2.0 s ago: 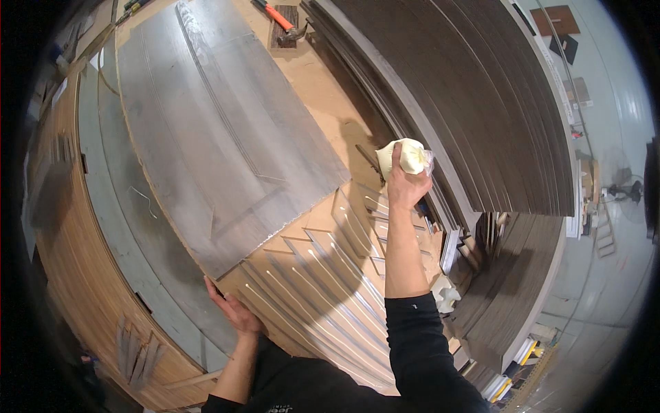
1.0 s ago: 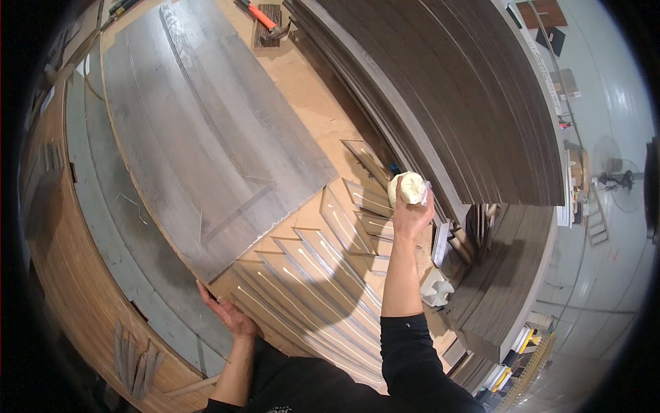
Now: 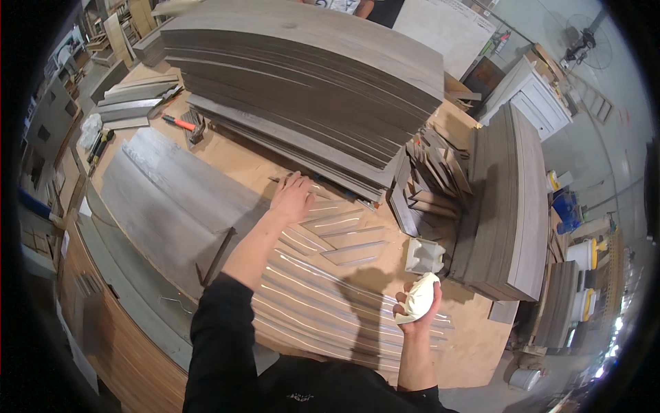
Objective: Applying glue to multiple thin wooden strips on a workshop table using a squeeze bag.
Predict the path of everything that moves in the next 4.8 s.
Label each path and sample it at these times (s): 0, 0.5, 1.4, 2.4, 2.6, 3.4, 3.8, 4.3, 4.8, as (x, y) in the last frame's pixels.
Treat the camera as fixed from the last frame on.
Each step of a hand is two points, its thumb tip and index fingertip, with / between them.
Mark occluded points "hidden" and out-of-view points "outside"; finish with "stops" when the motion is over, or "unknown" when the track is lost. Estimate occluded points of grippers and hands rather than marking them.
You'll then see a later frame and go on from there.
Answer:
pale yellow glue squeeze bag: (418, 299) (417, 277) (378, 235) (386, 254) (370, 254) (408, 249) (421, 281) (407, 340) (427, 351)
left hand: (310, 195)/(309, 180) (281, 211)/(278, 192) (222, 317)/(220, 310) (219, 316)/(219, 311) (220, 317)/(219, 311) (219, 317)/(219, 310) (219, 316)/(220, 309) (216, 308)/(216, 302) (258, 342)/(258, 342)
right hand: (439, 282)/(421, 282) (434, 264)/(418, 260) (371, 225)/(377, 223) (386, 243)/(390, 241) (366, 246)/(370, 246) (404, 238)/(410, 238) (441, 265)/(425, 261) (425, 321)/(414, 318) (450, 338)/(439, 330)

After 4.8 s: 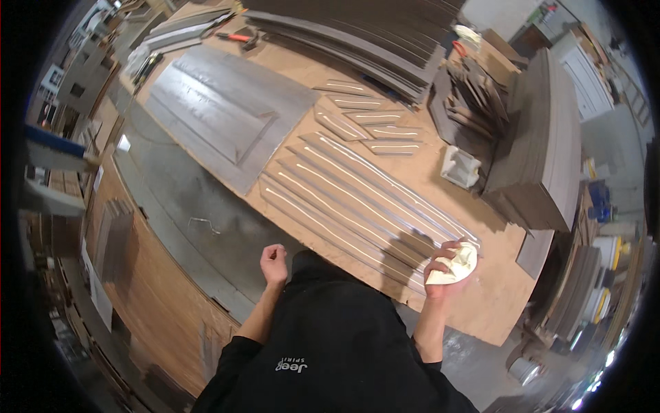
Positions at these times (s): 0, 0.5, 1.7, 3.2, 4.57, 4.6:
pale yellow glue squeeze bag: (454, 264) (419, 248) (411, 264) (322, 344) (293, 369) (289, 371)
long grey mitred strip: hidden hidden hidden (299, 314) (247, 367) (248, 374)
left hand: (279, 245)/(280, 245) (340, 250)/(344, 219) (313, 281)/(302, 268) (305, 332)/(300, 326) (295, 385)/(295, 384) (292, 386)/(293, 385)
right hand: (479, 255)/(469, 239) (446, 230)/(427, 220) (424, 239)/(405, 237) (325, 331)/(314, 335) (285, 358)/(282, 366) (281, 360)/(279, 368)

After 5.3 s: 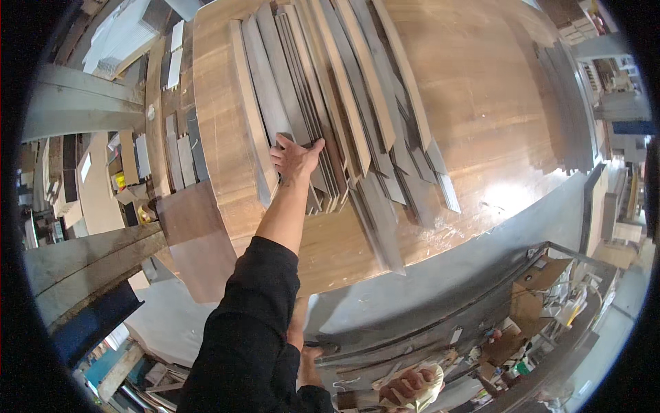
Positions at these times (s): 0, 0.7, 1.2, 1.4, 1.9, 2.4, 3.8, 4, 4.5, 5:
pale yellow glue squeeze bag: (415, 386) (422, 387) (416, 388) (419, 395) outside outside outside outside outside outside
long mitred wooden strip: hidden (288, 116) (279, 133) (296, 141) (310, 211) (452, 370) (424, 411) stops
long mitred wooden strip: hidden (293, 120) (290, 134) (304, 149) (316, 219) (447, 380) (402, 410) (423, 407) stops
pair of long mitred wooden strips: (284, 108) (284, 116) (273, 133) (281, 148) (313, 267) outside outside outside outside (310, 338)
left hand: (323, 143)/(276, 138) (313, 162)/(287, 162) (303, 179)/(306, 177) (307, 215)/(308, 208) (306, 344)/(306, 333) outside outside outside outside (315, 360)/(309, 348)
right hand: (435, 371)/(426, 375) (444, 365)/(431, 371) (434, 375)/(421, 373) (440, 382)/(425, 377) outside outside outside outside outside outside

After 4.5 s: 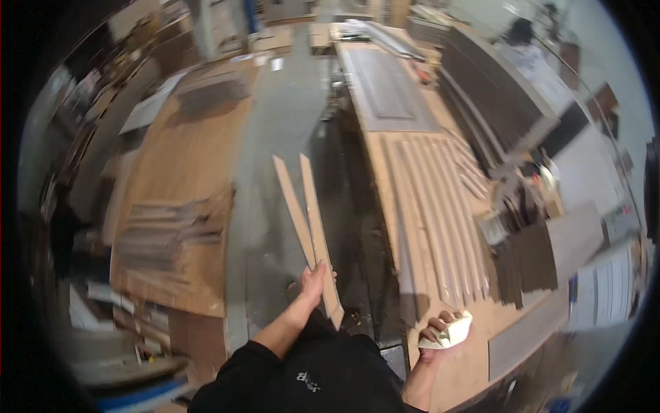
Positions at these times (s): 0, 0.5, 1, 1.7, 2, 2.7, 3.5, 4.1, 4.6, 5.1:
pale yellow glue squeeze bag: (449, 331) (402, 280) (336, 231) (374, 301) (367, 311) (371, 267) (380, 267) (377, 287) (381, 280) (410, 248)
long mitred wooden strip: (416, 217) (416, 217) (416, 217) (416, 217) (399, 213) (402, 208) (405, 198) (405, 198) (400, 211) (392, 219)
long mitred wooden strip: (400, 227) (400, 227) (400, 227) (400, 227) (400, 227) (400, 227) (385, 216) (377, 215) stops
pair of long mitred wooden strips: (311, 235) (201, 280) (165, 268) hidden hidden hidden hidden hidden hidden hidden
left hand: (325, 261)/(327, 264) (220, 287)/(223, 292) (202, 274)/(201, 283) (351, 212)/(358, 206) (385, 193)/(400, 192) (393, 192)/(407, 194) (381, 209)/(401, 206) (390, 202)/(398, 205) (389, 200)/(406, 202) (383, 167)/(392, 163)
right hand: (471, 322)/(462, 316) (420, 261)/(403, 253) (352, 208)/(332, 204) (399, 310)/(394, 293) (381, 327)/(385, 311) (378, 290)/(390, 273) (390, 289)/(401, 273) (387, 307)/(400, 292) (393, 301)/(404, 285) (428, 264)/(433, 247)

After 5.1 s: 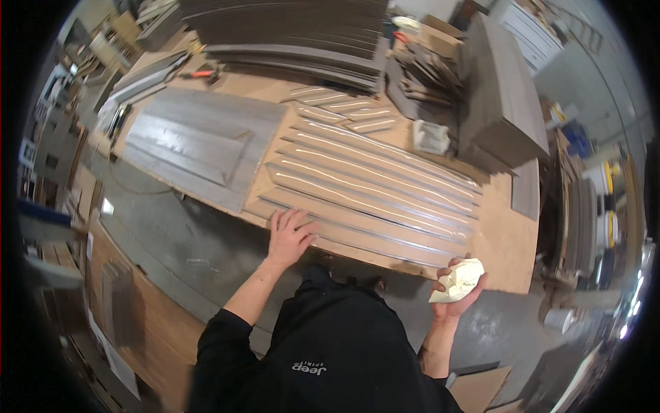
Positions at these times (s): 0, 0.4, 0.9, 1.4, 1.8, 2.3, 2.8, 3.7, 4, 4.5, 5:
pale yellow glue squeeze bag: (459, 281) (384, 209) (299, 173) (312, 177) (364, 196) (423, 224) (469, 251) (479, 259) (394, 220) (283, 186) (323, 199)
left hand: (315, 238)/(316, 225) (290, 225)/(273, 204) (293, 221)/(269, 203) (293, 221)/(270, 202) (288, 220)/(265, 202) (278, 219)/(259, 202) (272, 218)/(255, 201) (271, 221)/(256, 204) (281, 221)/(260, 205) (283, 224)/(250, 216) (284, 225)/(252, 216)
right hand: (486, 272)/(472, 255) (394, 187)/(381, 188) (291, 160)/(301, 160) (304, 165)/(310, 165) (358, 183)/(363, 182) (423, 212)/(425, 211) (474, 237)/(479, 237) (499, 249)/(487, 237) (406, 203)/(398, 202) (278, 174)/(283, 176) (317, 186)/(324, 185)

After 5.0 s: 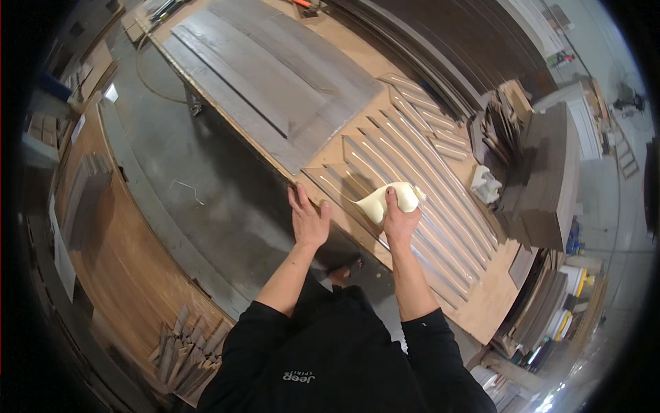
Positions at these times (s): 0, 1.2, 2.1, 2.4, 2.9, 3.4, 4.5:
pale yellow glue squeeze bag: (388, 201) (459, 307) (454, 326) (444, 343) (462, 356) (466, 340) (278, 370)
left hand: (327, 204)/(299, 182) (307, 190)/(282, 172) (308, 284)/(300, 284) (341, 276)/(334, 268) (396, 322)/(393, 315) (332, 358)/(327, 353) (225, 371)/(236, 379)
right hand: (390, 187)/(393, 187) (466, 299)/(469, 301) (470, 323)/(470, 311) (459, 334)/(457, 332) (474, 352)/(475, 349) (478, 326)/(473, 331) (267, 356)/(261, 365)

